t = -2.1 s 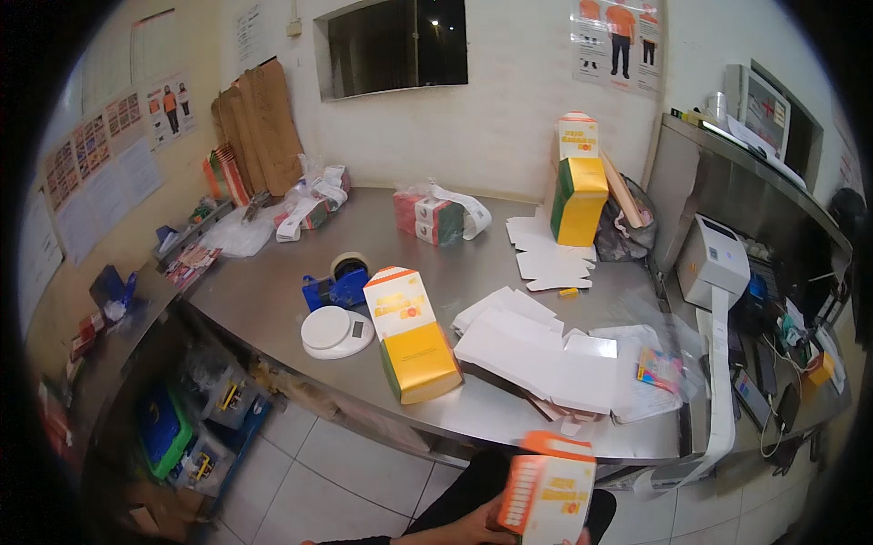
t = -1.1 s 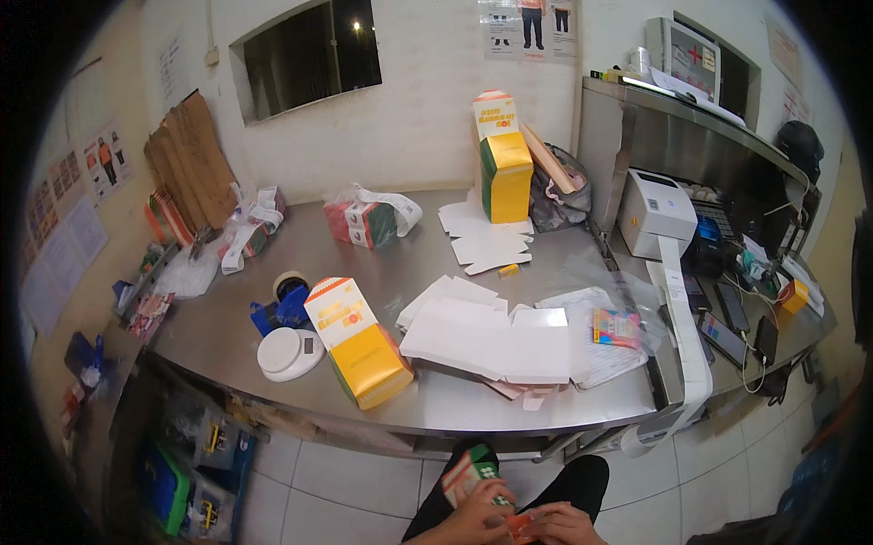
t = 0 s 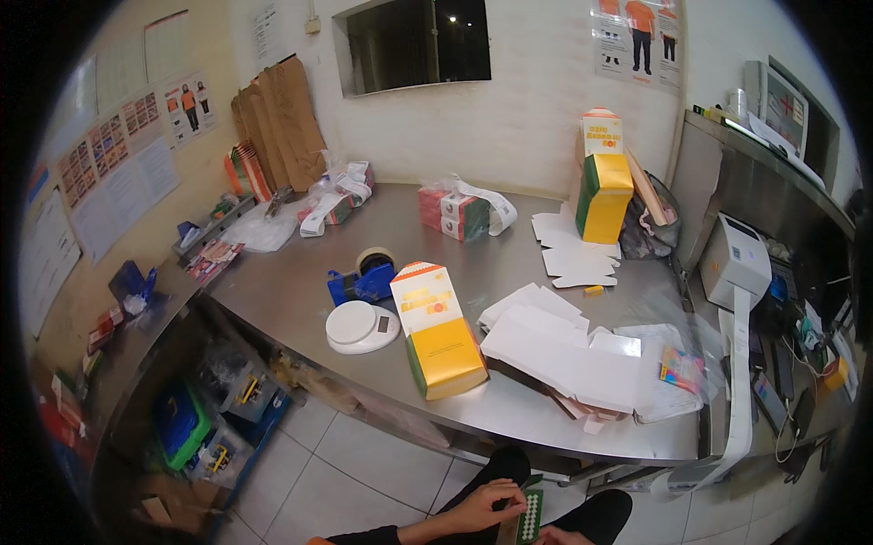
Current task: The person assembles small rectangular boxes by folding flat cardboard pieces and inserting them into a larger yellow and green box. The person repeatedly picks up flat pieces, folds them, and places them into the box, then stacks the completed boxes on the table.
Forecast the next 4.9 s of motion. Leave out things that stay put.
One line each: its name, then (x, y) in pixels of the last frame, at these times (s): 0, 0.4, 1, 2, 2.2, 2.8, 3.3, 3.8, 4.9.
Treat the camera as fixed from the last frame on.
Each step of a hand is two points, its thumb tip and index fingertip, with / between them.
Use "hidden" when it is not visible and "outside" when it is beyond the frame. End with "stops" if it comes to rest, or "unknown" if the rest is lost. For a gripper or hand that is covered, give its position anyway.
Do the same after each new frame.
yellow, green and white printed carton: (521, 520) (517, 518) (557, 518) (525, 535) (552, 533) (507, 524) (512, 517) (529, 515) (506, 511)
left hand: (518, 511)/(527, 493) (521, 493)/(521, 491) (550, 520)/(550, 520) outside/(550, 527) (555, 542)/(543, 492) outside/(533, 542) outside outside (496, 498)/(505, 490)
right hand: outside/(536, 544) outside/(535, 538) (558, 531)/(560, 530) outside/(528, 544) (588, 538)/(562, 539) (534, 534)/(534, 531) outside/(532, 540) outside/(540, 544) (534, 516)/(543, 490)

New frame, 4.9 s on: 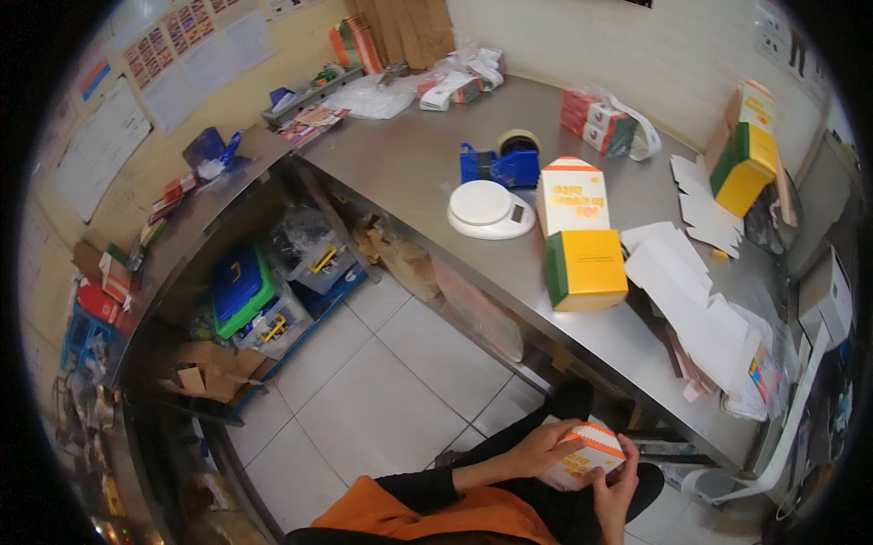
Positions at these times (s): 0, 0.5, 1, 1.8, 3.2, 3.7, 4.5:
yellow, green and white printed carton: (581, 455) (584, 472) (650, 434) (588, 226) (579, 248) (579, 235) (579, 235)
yellow, green and white printed carton: (686, 302) (686, 302) (686, 302) (686, 302) (699, 312) (740, 315) (730, 325)
left hand: (580, 438)/(585, 431) (597, 439)/(618, 417) (610, 435)/(630, 411) (577, 236)/(560, 209) (608, 252)/(594, 211) (705, 277)/(706, 252) (715, 301)/(717, 277)
right hand: (599, 467)/(617, 443) (622, 451)/(629, 434) (655, 438)/(652, 428) (592, 227)/(602, 201) (668, 302)/(667, 295) (719, 301)/(722, 296) (746, 312)/(748, 306)

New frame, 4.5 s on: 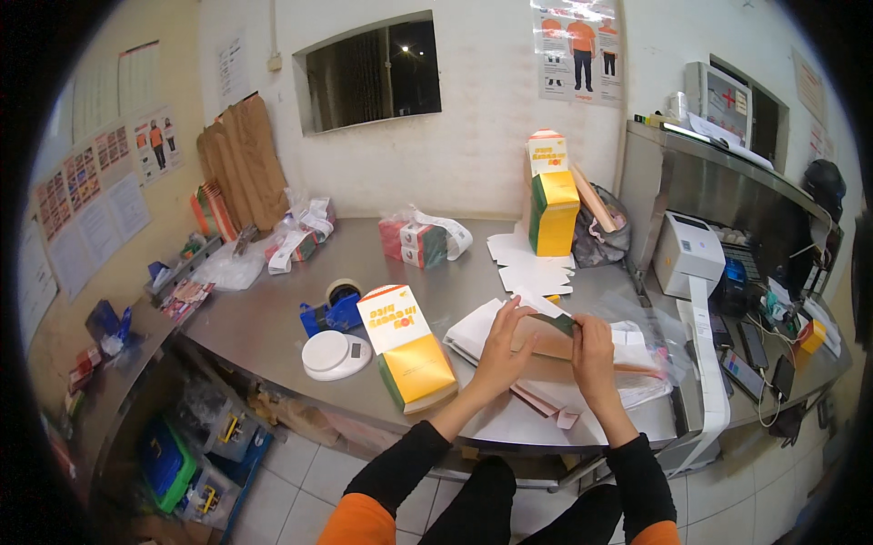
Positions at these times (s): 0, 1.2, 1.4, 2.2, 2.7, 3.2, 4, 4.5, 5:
yellow, green and white printed carton: (566, 347) (517, 514) (518, 506) (508, 513) (514, 514) (539, 526) (548, 471) (558, 506) (558, 504)
left hand: (540, 338)/(531, 320) (542, 515)/(542, 497) (532, 494)/(505, 461) (519, 519)/(530, 512) (515, 524)/(527, 510) (514, 517)/(517, 511) (512, 489)/(523, 460) (545, 531)/(550, 527) (547, 521)/(556, 513)
right hand: (578, 328)/(576, 323) (539, 515)/(540, 507) (542, 503)/(534, 498) (529, 501)/(528, 495) (539, 515)/(528, 512) (550, 515)/(557, 494) (548, 505)/(561, 499) (536, 531)/(533, 522) (548, 521)/(529, 510)

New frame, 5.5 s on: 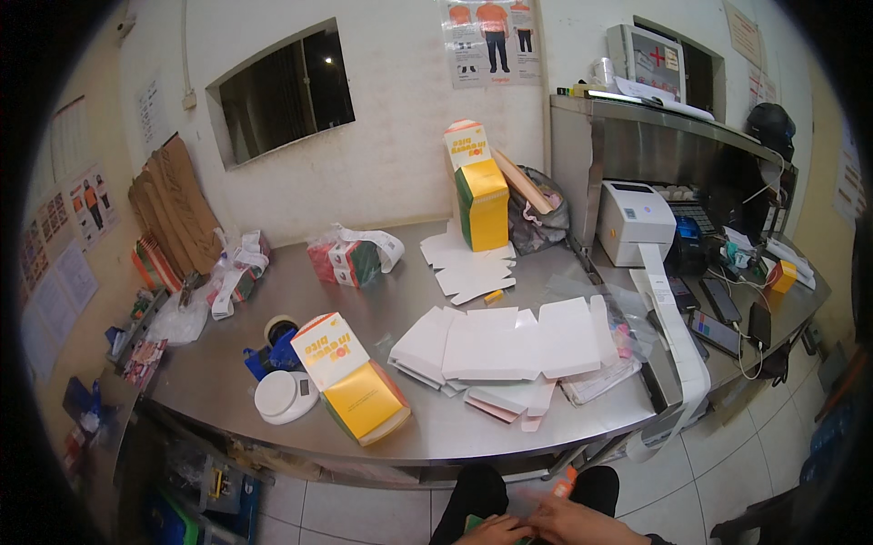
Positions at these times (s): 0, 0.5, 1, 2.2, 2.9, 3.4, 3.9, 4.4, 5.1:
yellow, green and white printed carton: (529, 512) (483, 482) (471, 525) (458, 520) (506, 522) (494, 507) (539, 502) (534, 508) (494, 511)
left hand: (530, 544)/(533, 533) (471, 527)/(470, 511) (469, 535)/(465, 511) (482, 543)/(492, 541) (487, 527)/(497, 498) (487, 502)/(482, 487) (500, 512)/(503, 506) (497, 529)/(493, 525) (498, 508)/(466, 475)
right hand: (544, 528)/(528, 521) (531, 535)/(540, 493) outside (511, 544)/(511, 538) outside (523, 535)/(511, 522) (520, 518)/(518, 514) (515, 520)/(516, 519) (530, 498)/(507, 499)

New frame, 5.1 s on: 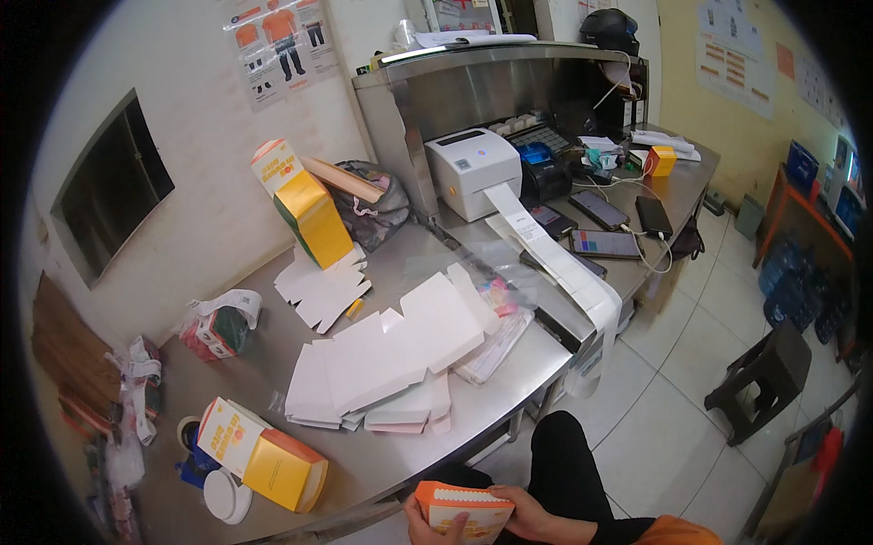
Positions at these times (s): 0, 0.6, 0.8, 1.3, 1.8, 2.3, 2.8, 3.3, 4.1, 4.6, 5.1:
yellow, green and white printed carton: (464, 514) (445, 521) (460, 507) (464, 512) (471, 506) (488, 507) (494, 530) (466, 504) (274, 445) (285, 456) (293, 452)
left hand: (463, 512)/(416, 494) (481, 523)/(477, 517) (478, 525)/(480, 519) (481, 524)/(484, 515) (489, 530)/(491, 520) (458, 508)/(469, 504) (464, 515)/(472, 502) (458, 540)/(440, 520) (263, 457)/(251, 456) (269, 459)/(228, 447) (276, 460)/(257, 439)
right hand: (491, 486)/(470, 495) (485, 514)/(483, 512) (488, 512)/(480, 509) (494, 512)/(486, 509) (496, 517)/(487, 515) (506, 487)/(501, 462) (489, 502)/(479, 494) (473, 493)/(459, 478) (262, 419)/(272, 418) (254, 448)/(247, 439) (272, 420)/(269, 404)

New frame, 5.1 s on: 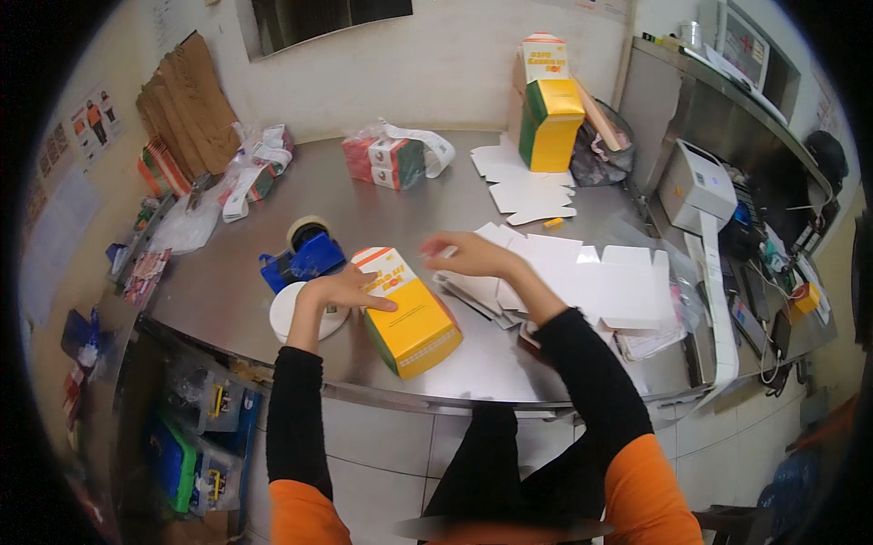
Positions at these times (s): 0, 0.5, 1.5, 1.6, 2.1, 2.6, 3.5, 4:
yellow, green and white printed carton blank: (587, 282) (590, 311) (576, 465) (569, 473) (517, 485) (539, 470) (499, 470) (526, 475)
left hand: (395, 310)/(373, 277) (420, 313)/(405, 245) (565, 488)/(558, 490) (558, 487)/(552, 491) (557, 496)/(548, 486) (522, 458)/(495, 440) (534, 472)/(537, 462) (526, 471)/(531, 459)
right hand: (425, 271)/(422, 254) (586, 295)/(584, 284) (571, 502)/(575, 499) (568, 500)/(573, 495) (538, 497)/(538, 483) (605, 460)/(577, 476) (539, 458)/(536, 455) (544, 467)/(535, 461)

